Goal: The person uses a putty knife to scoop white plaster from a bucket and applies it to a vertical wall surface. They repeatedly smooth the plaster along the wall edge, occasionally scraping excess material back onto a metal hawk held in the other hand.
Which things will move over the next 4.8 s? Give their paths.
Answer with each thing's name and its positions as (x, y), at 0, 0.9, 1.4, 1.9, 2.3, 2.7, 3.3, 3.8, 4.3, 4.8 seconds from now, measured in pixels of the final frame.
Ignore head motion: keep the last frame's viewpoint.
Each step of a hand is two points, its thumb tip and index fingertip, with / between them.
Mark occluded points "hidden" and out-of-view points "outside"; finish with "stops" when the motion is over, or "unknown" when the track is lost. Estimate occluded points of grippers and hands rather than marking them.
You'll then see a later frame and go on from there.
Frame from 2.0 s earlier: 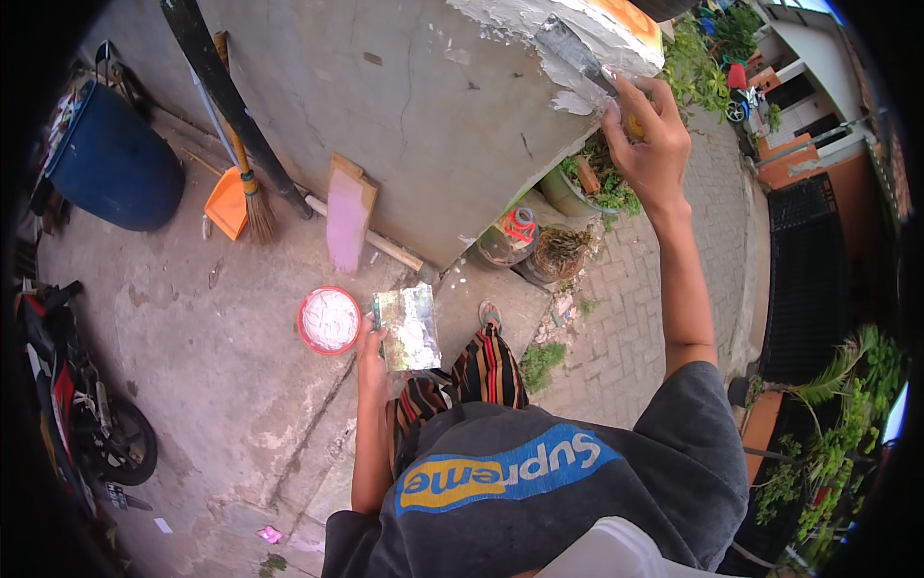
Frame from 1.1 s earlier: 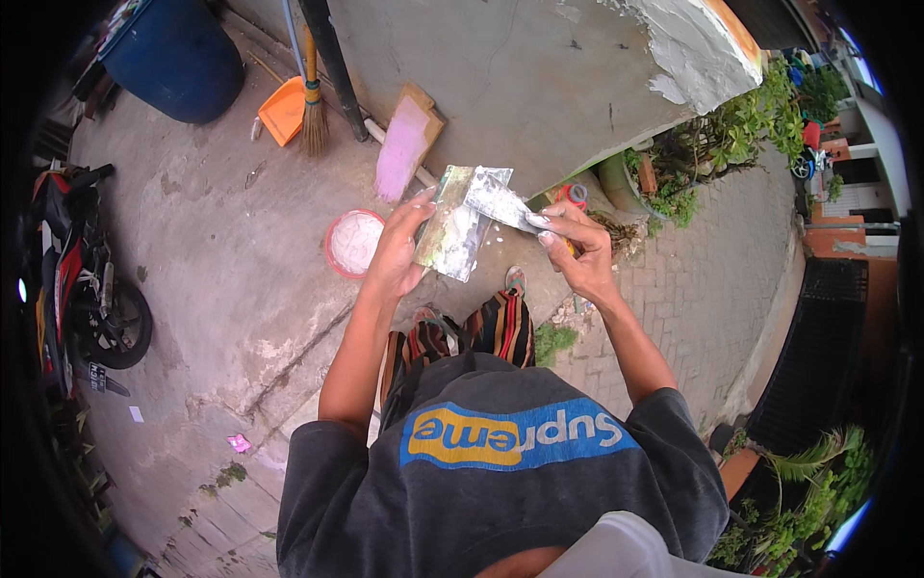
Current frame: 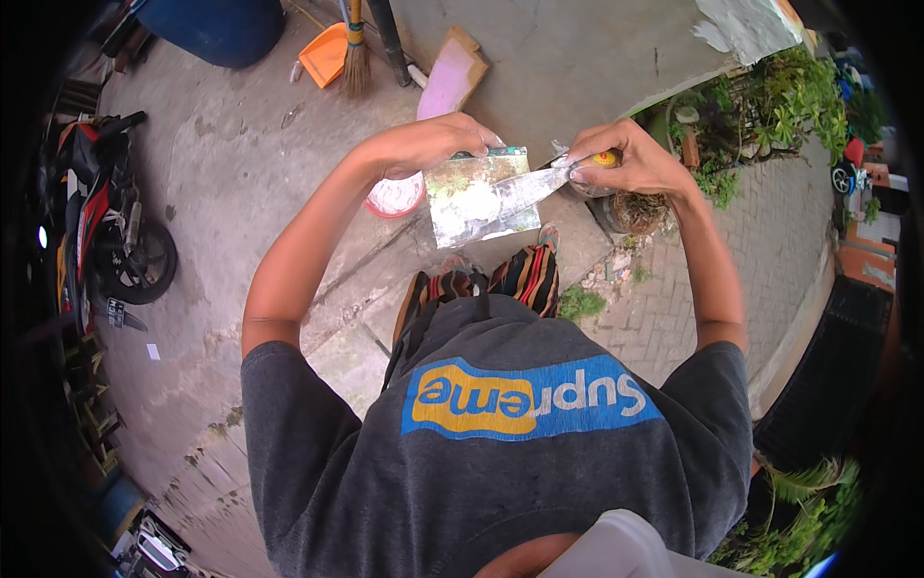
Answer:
putty knife with yellow handle: (554, 175) (728, 79) (743, 65) (745, 85) (750, 66) (781, 111) (747, 57) (754, 90) (739, 73) (725, 52)
rectangular metal hawk plate: (481, 198) (467, 204) (475, 208) (478, 210) (478, 213) (481, 212) (481, 215) (485, 213) (480, 217) (491, 212)
left hand: (482, 153)/(493, 151) (441, 185)/(455, 174) (446, 192)/(457, 182) (452, 195)/(467, 184) (451, 197)/(463, 186) (453, 196)/(464, 185) (453, 198)/(464, 187) (457, 196)/(467, 186) (454, 199)/(461, 188) (465, 195)/(474, 183)
right hand: (582, 180)/(566, 163) (738, 119)/(733, 103) (757, 96)/(749, 84) (761, 121)/(755, 109) (765, 97)/(759, 88) (790, 144)/(780, 130) (763, 87)/(759, 78) (768, 123)/(764, 110) (752, 101)/(748, 94) (740, 85)/(737, 78)

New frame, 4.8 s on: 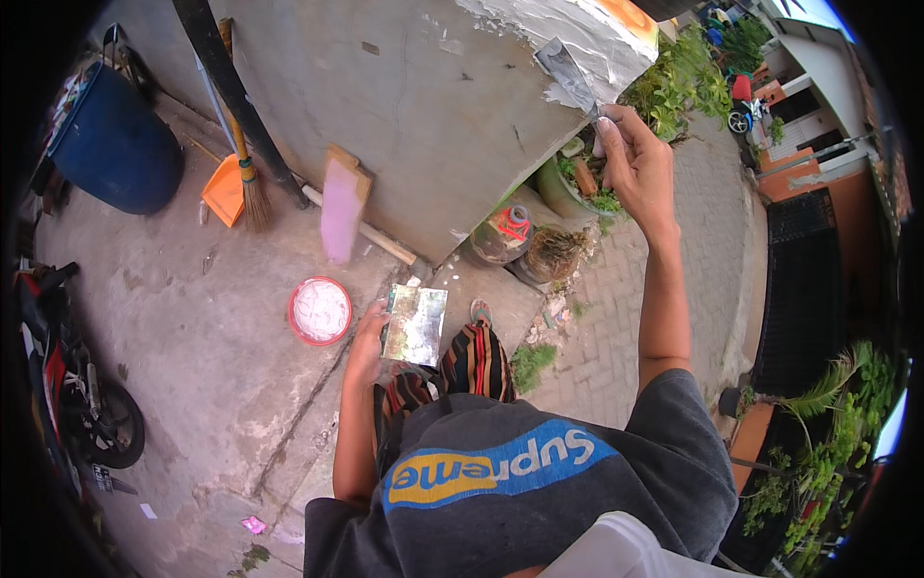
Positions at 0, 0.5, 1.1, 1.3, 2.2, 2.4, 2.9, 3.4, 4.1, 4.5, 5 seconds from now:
putty knife with yellow handle: (585, 98) (625, 130) (596, 104) (618, 119) (615, 127) (608, 112) (616, 117) (649, 136) (652, 120) (613, 95) (633, 136)
right hand: (607, 128)/(603, 119) (639, 156)/(634, 144) (615, 126)/(613, 120) (639, 145)/(630, 137) (639, 153)/(634, 144) (630, 139)/(629, 133) (639, 142)/(635, 134) (665, 158)/(660, 157) (669, 141)/(659, 143) (639, 114)/(633, 116) (656, 158)/(649, 150)

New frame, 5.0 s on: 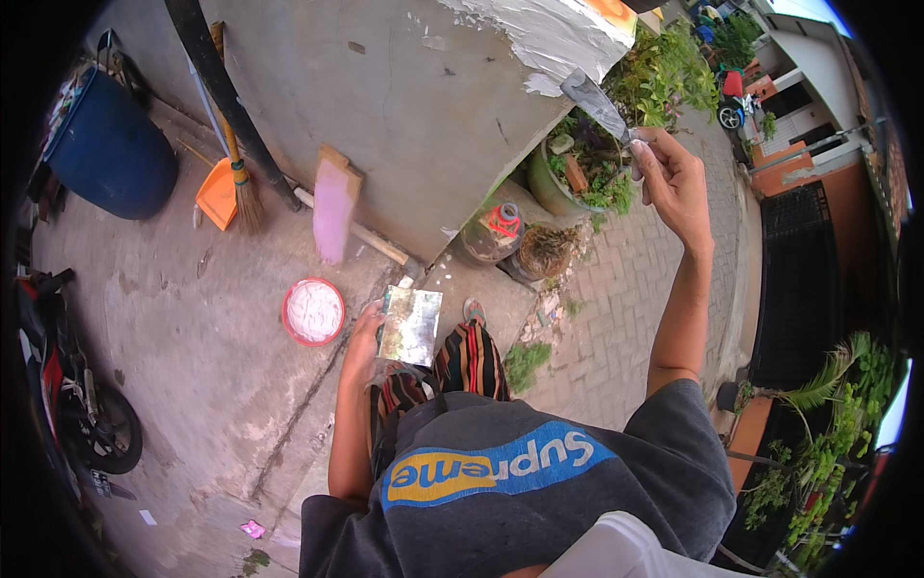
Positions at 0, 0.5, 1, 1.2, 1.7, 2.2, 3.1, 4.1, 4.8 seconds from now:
putty knife with yellow handle: (615, 124) (632, 130) (630, 118) (577, 204) (486, 289) (526, 294) (399, 305) (445, 320) (428, 261)
rectangular metal hawk plate: (410, 325) (408, 330) (418, 326) (420, 302) (411, 280) (396, 292) (322, 231) (362, 332) (332, 290)
left hand: (379, 318)/(383, 304) (379, 321)/(383, 307) (389, 316)/(394, 302) (389, 295)/(396, 280) (382, 272)/(389, 251) (379, 268)/(393, 256) (291, 222)/(302, 201) (358, 303)/(374, 296) (339, 298)/(385, 292)
right hand: (639, 145)/(632, 138) (651, 151)/(645, 146) (645, 144)/(641, 137) (599, 217)/(587, 214) (508, 292)/(511, 297) (547, 292)/(530, 281) (425, 317)/(411, 306) (458, 311)/(457, 309) (452, 263)/(442, 254)

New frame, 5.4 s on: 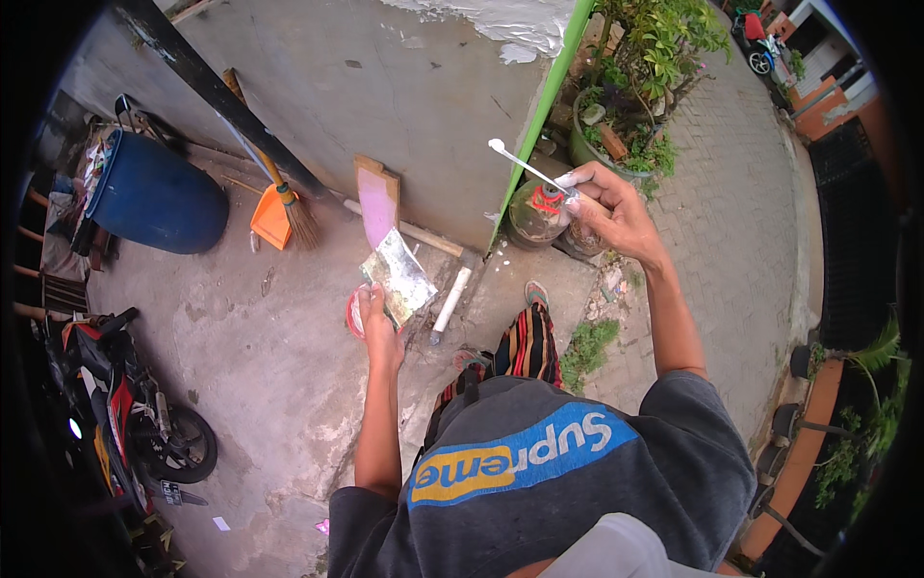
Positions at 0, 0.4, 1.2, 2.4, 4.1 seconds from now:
putty knife with yellow handle: (552, 182) (591, 106) (572, 112) (556, 107) (579, 144)
rectangular metal hawk plate: (399, 276) (458, 237) (443, 226) (456, 220) (461, 230)
left hand: (376, 284)/(381, 275) (436, 250)/(431, 240) (426, 242)/(420, 236) (437, 232)/(429, 231) (442, 244)/(438, 241)
right hand: (572, 206)/(562, 187) (618, 134)/(608, 109) (599, 126)/(568, 101) (575, 119)/(551, 96) (624, 165)/(594, 137)

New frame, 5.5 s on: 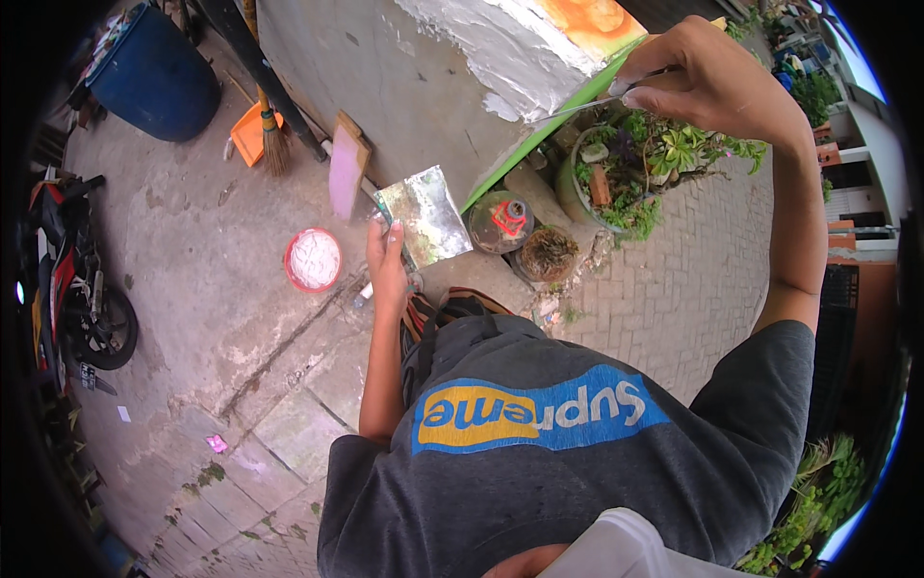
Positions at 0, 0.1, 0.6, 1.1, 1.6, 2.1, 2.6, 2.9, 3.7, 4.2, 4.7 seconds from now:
putty knife with yellow handle: (603, 100) (625, 97) (645, 137) (616, 107) (611, 156) (643, 125) (581, 168) (595, 155) (640, 144) (672, 158) (594, 160)
rectangular metal hawk plate: (424, 217) (428, 216) (431, 216) (425, 217) (426, 217) (480, 189) (442, 186) (437, 193) (434, 198) stops
left hand: (395, 223)/(394, 209) (399, 222)/(399, 208) (402, 221)/(398, 204) (397, 222)/(393, 206) (397, 221)/(393, 205) (454, 197)/(447, 171) (427, 200)/(408, 177) (422, 206)/(404, 185) (422, 212)/(405, 193) (420, 209)/(403, 190) (420, 211)/(394, 188)
right hand: (644, 98)/(633, 79) (664, 95)/(668, 89) (689, 142)/(686, 118) (655, 111)/(644, 92) (641, 160)/(638, 142) (676, 132)/(673, 110) (610, 188)/(601, 163) (628, 176)/(625, 161) (673, 152)/(668, 146) (692, 177)/(688, 150) (604, 194)/(611, 162)

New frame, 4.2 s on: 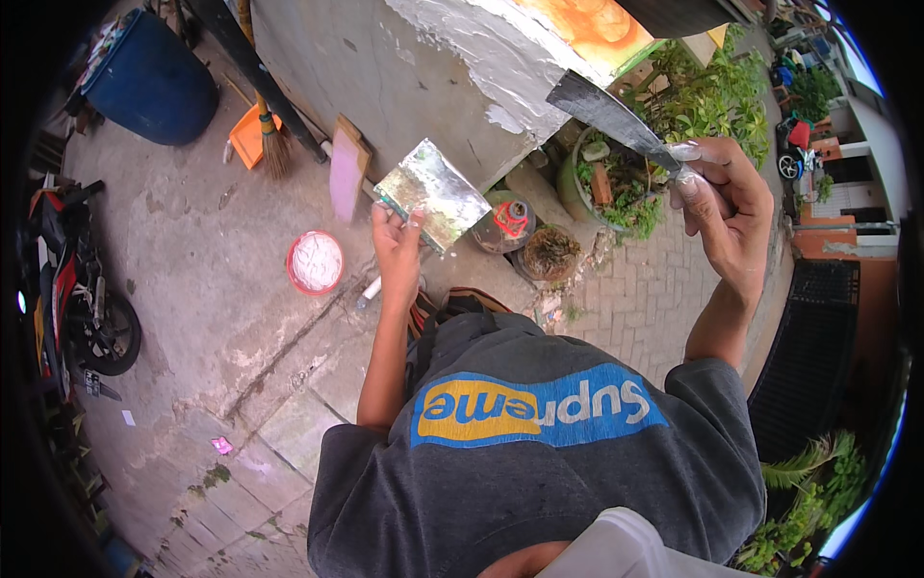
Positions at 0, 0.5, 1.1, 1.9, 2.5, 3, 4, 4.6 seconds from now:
putty knife with yellow handle: (661, 156) (587, 160) (574, 157) (561, 168) (571, 193) (550, 189) (557, 161) (562, 164)
left hand: (419, 210)/(403, 191) (420, 211)/(394, 189) (426, 213)/(408, 192) (434, 211)/(420, 191) (435, 211)/(421, 196) stops
right hand: (680, 175)/(677, 148) (597, 192)/(604, 161) (585, 190)/(589, 159) (573, 201)/(576, 172) (586, 219)/(586, 195) (576, 232)/(564, 199) (585, 203)/(576, 170) (584, 200)/(581, 169)

